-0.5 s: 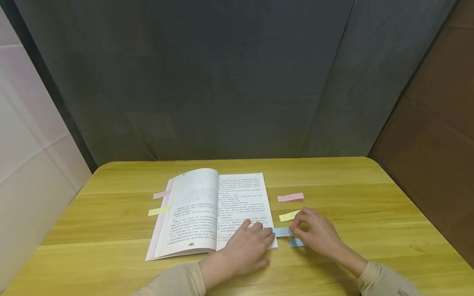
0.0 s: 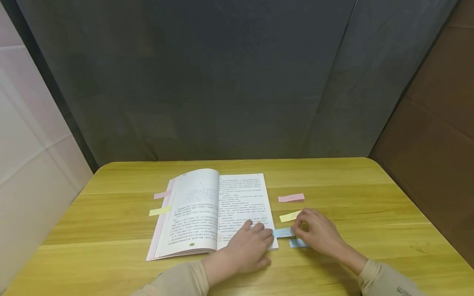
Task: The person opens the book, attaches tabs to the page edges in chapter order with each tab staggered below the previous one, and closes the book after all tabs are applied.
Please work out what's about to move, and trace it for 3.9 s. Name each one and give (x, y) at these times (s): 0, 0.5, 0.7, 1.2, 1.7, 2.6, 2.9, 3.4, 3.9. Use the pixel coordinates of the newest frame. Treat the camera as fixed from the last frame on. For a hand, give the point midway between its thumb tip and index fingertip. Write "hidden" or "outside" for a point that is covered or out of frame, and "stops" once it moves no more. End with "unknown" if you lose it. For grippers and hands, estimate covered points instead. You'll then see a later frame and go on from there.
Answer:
left hand: (261, 248) (262, 248) (263, 248) (261, 249) (241, 250) (178, 245) (171, 242) (152, 239) (170, 224)
right hand: (284, 230) (285, 229) (285, 229) (285, 229) (282, 225) (269, 223) (262, 231) (258, 242) (255, 236)

